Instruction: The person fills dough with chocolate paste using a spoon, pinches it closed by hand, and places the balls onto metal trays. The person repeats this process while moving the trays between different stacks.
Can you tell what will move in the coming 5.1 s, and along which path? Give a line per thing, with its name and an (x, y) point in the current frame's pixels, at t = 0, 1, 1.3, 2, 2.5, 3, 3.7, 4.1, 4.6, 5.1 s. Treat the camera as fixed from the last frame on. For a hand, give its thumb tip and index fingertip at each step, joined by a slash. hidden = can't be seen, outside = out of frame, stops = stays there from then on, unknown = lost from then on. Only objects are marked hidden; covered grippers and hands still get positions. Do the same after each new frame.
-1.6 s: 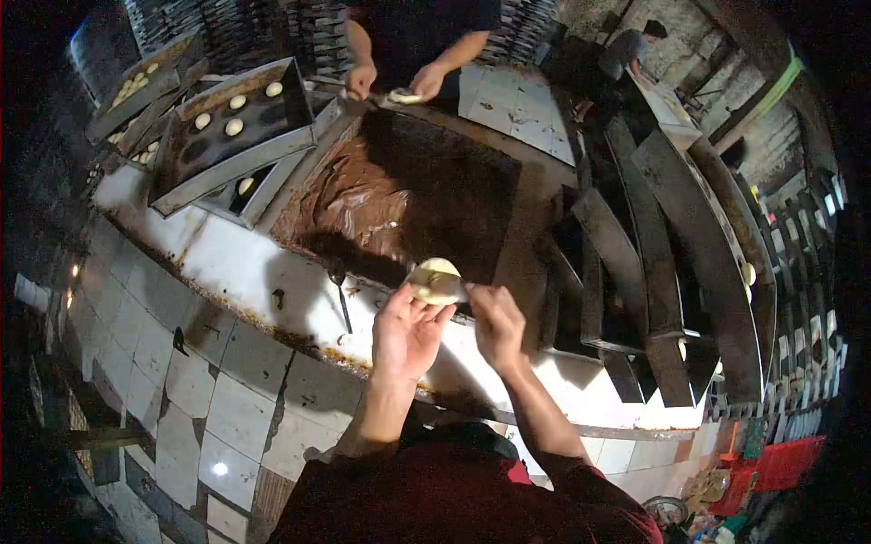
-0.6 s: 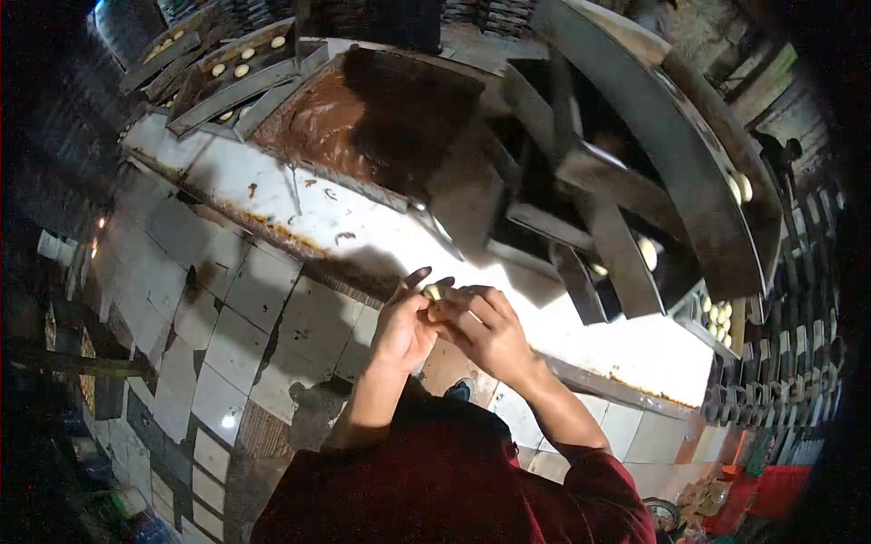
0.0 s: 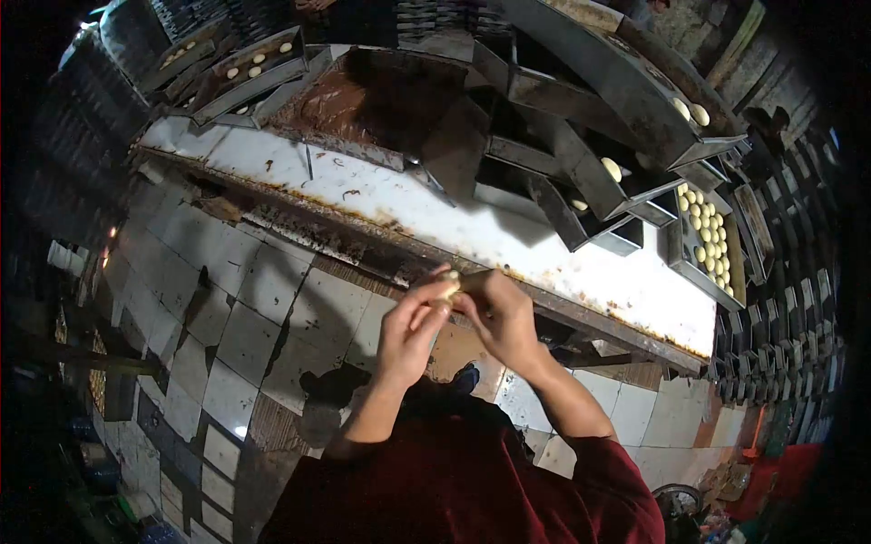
metal spoon: (427, 177) (427, 177) (427, 177) (427, 177) (427, 177) (427, 177) (427, 177) (427, 177) (427, 177) (408, 134)
pale dough ball: (449, 286) (531, 316) (590, 293) (632, 141) (639, 68) stops
pale dough ball: hidden hidden hidden hidden hidden hidden (693, 268) (457, 238) (367, 187) (349, 156)
left hand: (445, 307)/(448, 283) (544, 326)/(552, 311) (599, 298)/(604, 288) (572, 291)/(572, 301) (550, 278)/(570, 270) (629, 324)/(644, 302) (622, 271)/(622, 277) (444, 234)/(456, 227) (373, 188)/(373, 186) (343, 151)/(351, 153)
right hand: (462, 301)/(468, 289) (550, 322)/(550, 311) (609, 303)/(617, 291) (737, 266)/(723, 254) (645, 9)/(647, 32) (759, 123)/(756, 127) (688, 271)/(696, 270) (459, 228)/(461, 192) (405, 164)/(409, 142) (401, 106)/(407, 108)

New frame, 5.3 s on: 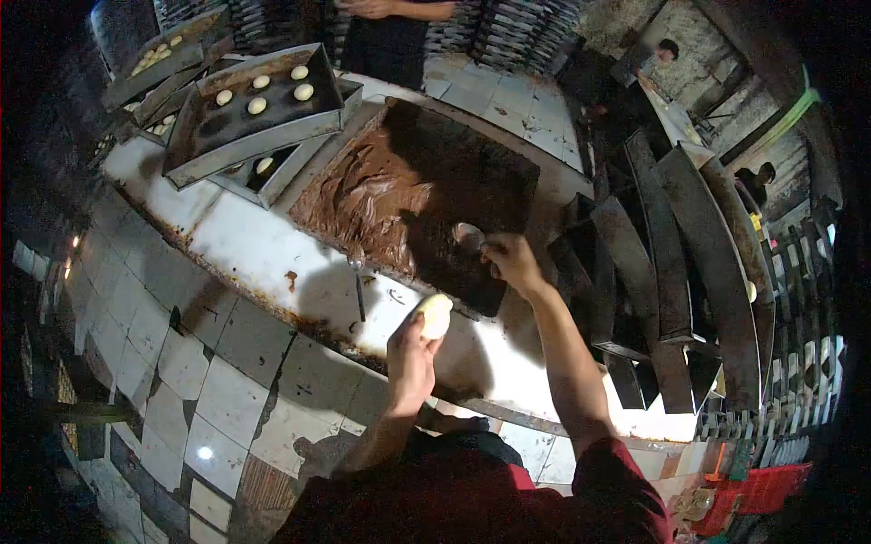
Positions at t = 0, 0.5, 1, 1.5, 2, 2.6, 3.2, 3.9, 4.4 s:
metal spoon: (475, 241) (497, 296) (499, 327) stops
pale dough ball: (434, 316) (438, 283) (499, 392) (592, 455) (580, 504) (575, 523) (667, 454) (683, 450) hidden
left hand: (417, 316)/(428, 306) (406, 292)/(433, 270) (500, 393)/(502, 355) (597, 457)/(599, 440) (588, 509)/(590, 493) (576, 526)/(577, 513) (665, 453)/(666, 444) (684, 452)/(688, 445) (661, 431)/(668, 430)
right hand: (482, 246)/(480, 250) (509, 326)/(507, 304) (513, 360)/(498, 369) (607, 452)/(605, 444) (591, 501)/(589, 494) (573, 535)/(585, 531) (669, 463)/(675, 457) (683, 452)/(684, 447) (669, 449)/(676, 441)

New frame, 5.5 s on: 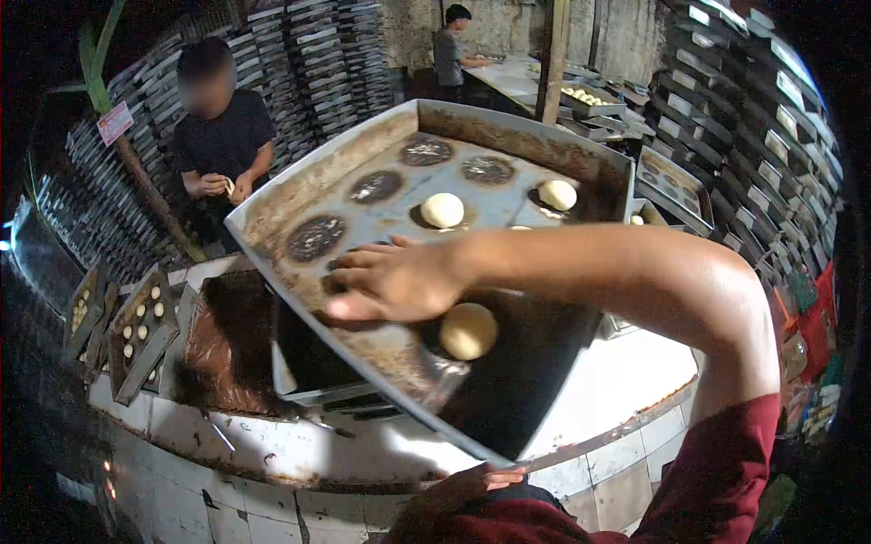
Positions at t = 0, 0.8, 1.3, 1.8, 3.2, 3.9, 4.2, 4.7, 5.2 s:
metal spoon: (329, 428) (329, 428) (329, 428) (329, 428) (240, 406) (313, 414) stops
pale dough ball: hidden hidden (549, 458) (293, 499) (173, 428) (211, 488) (283, 522) outside outside
left hand: (494, 479)/(517, 469) (536, 476)/(545, 460) (501, 459)/(520, 451) (305, 493)/(318, 482) (190, 429)/(198, 414) (241, 483)/(226, 453) (308, 508)/(288, 475) outside/(309, 539) outside
right hand: (334, 314)/(337, 265) (640, 292)/(637, 289) (537, 483)/(537, 471) (305, 437)/(310, 426) (235, 420)/(218, 409) (305, 433)/(298, 422) (294, 476)/(300, 487) outside outside

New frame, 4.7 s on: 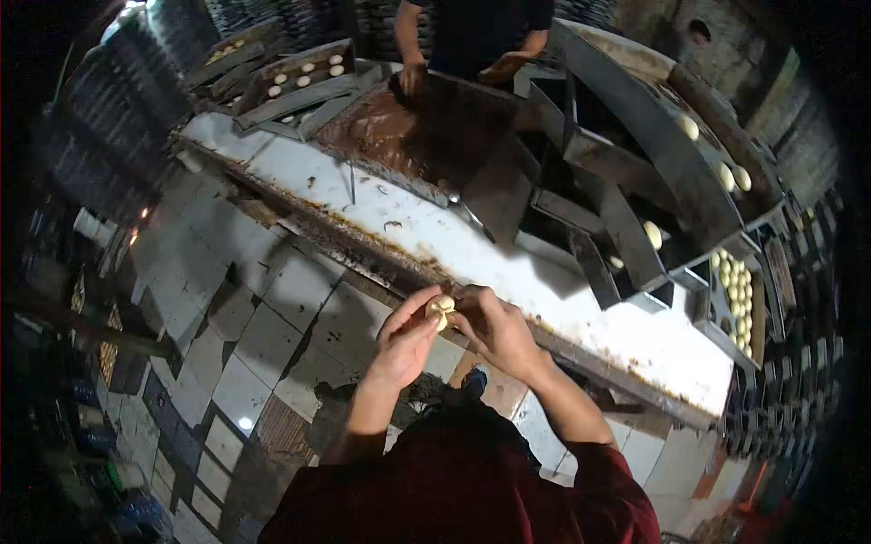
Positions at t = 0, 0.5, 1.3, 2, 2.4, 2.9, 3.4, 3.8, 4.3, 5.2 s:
pale dough ball: (440, 310) (456, 357) (603, 398) (571, 322) (577, 301) (645, 376) (633, 373) (599, 353) (607, 322) (649, 391)
left hand: (433, 317)/(440, 290) (438, 341)/(455, 343) (606, 382)/(614, 379) (567, 337)/(578, 300) (573, 303)/(581, 282) (649, 394)/(656, 361) (633, 373)/(641, 359) (605, 357)/(616, 303) (596, 323)/(607, 314) (654, 385)/(657, 376)
right hand: (455, 324)/(457, 304) (460, 389)/(462, 364) (620, 428)/(638, 422) (590, 309)/(592, 307) (589, 324)/(601, 301) (671, 380)/(669, 368) (654, 394)/(665, 381) (619, 352)/(624, 345) (612, 332)/(624, 323) (667, 404)/(674, 390)

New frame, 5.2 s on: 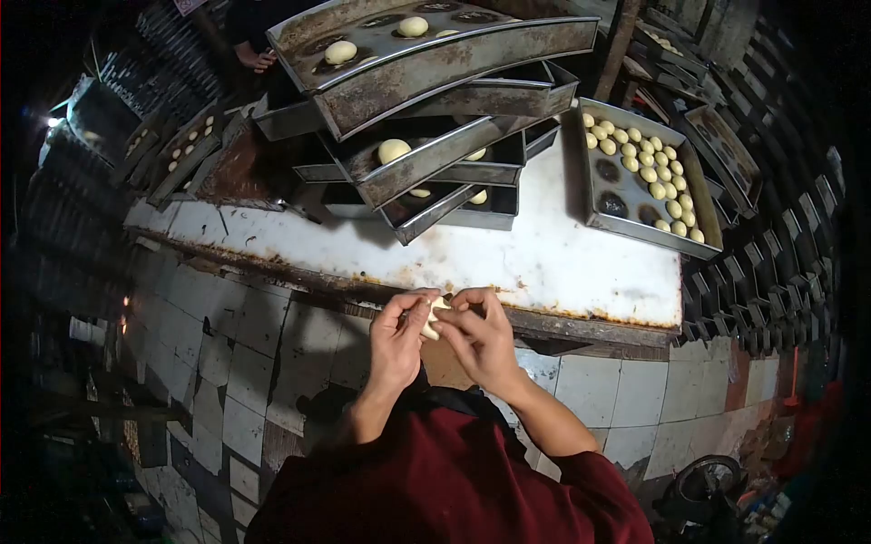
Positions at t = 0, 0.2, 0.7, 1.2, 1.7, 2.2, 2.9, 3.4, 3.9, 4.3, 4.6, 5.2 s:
metal spoon: (298, 209) (298, 209) (298, 209) (298, 209) (298, 209) (298, 209) (298, 209) (298, 209) (298, 209) (298, 209) (289, 205) (259, 181)
pale dough ball: (434, 317) (426, 323) (323, 283) (277, 226) hidden hidden (328, 37) stops
pale dough ball: (657, 190) (657, 190) hidden hidden hidden hidden hidden (660, 186) (471, 291) (314, 290) (283, 271) (261, 249)
left hand: (424, 308)/(428, 297) (427, 324)/(428, 312) (310, 276)/(309, 266) (273, 226)/(281, 209) (235, 204)/(287, 211) (284, 235)/(320, 241) (329, 258)/(376, 253) (447, 324)/(464, 306) (432, 264)/(465, 272) (275, 261)/(296, 254) (249, 255)/(257, 253) (220, 236)/(229, 229)
right hand: (443, 328)/(445, 309) (441, 308)/(443, 298) (336, 277)/(337, 267) (274, 224)/(280, 207) (252, 232)/(244, 196) outside outside (658, 183)/(663, 175) (475, 285)/(472, 266) (277, 242)/(284, 231) (281, 212)/(288, 198) (264, 142)/(279, 145)

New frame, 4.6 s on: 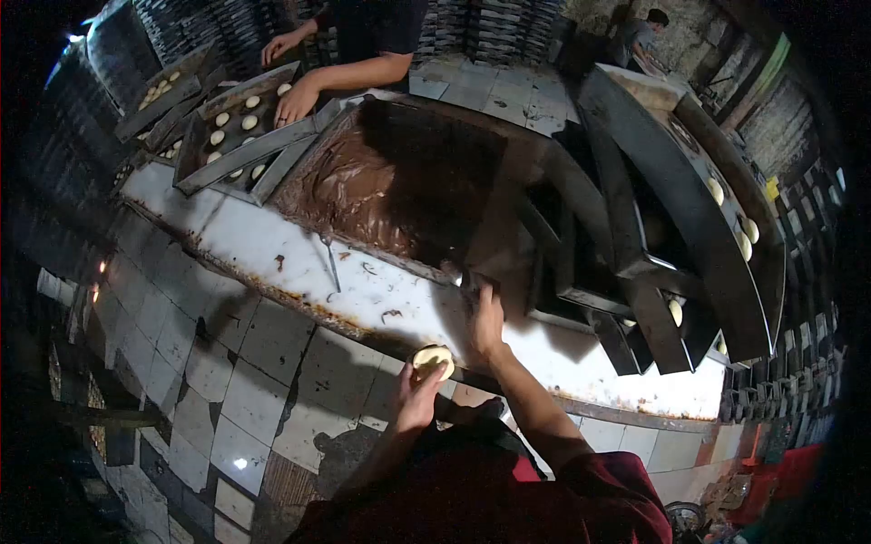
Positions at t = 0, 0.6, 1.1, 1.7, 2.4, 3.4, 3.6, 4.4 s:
metal spoon: (460, 282) (441, 244) (419, 203) (438, 254) (475, 290) stops
pale dough ball: (433, 362) (388, 321) (363, 248) (349, 244) (481, 384) (550, 495) (562, 498) (697, 451)
left hand: (435, 362)/(433, 353) (384, 326)/(390, 312) (339, 248)/(359, 237) (319, 252)/(340, 232) (474, 382)/(471, 342) (548, 498)/(547, 478) (556, 490)/(556, 476) (698, 448)/(702, 436)
right hand: (466, 297)/(482, 282) (445, 182)/(457, 190) (421, 205)/(416, 201) (463, 272)/(439, 249) (489, 356)/(478, 368) (563, 495)/(565, 488) (569, 512)/(577, 507) (702, 451)/(699, 448)

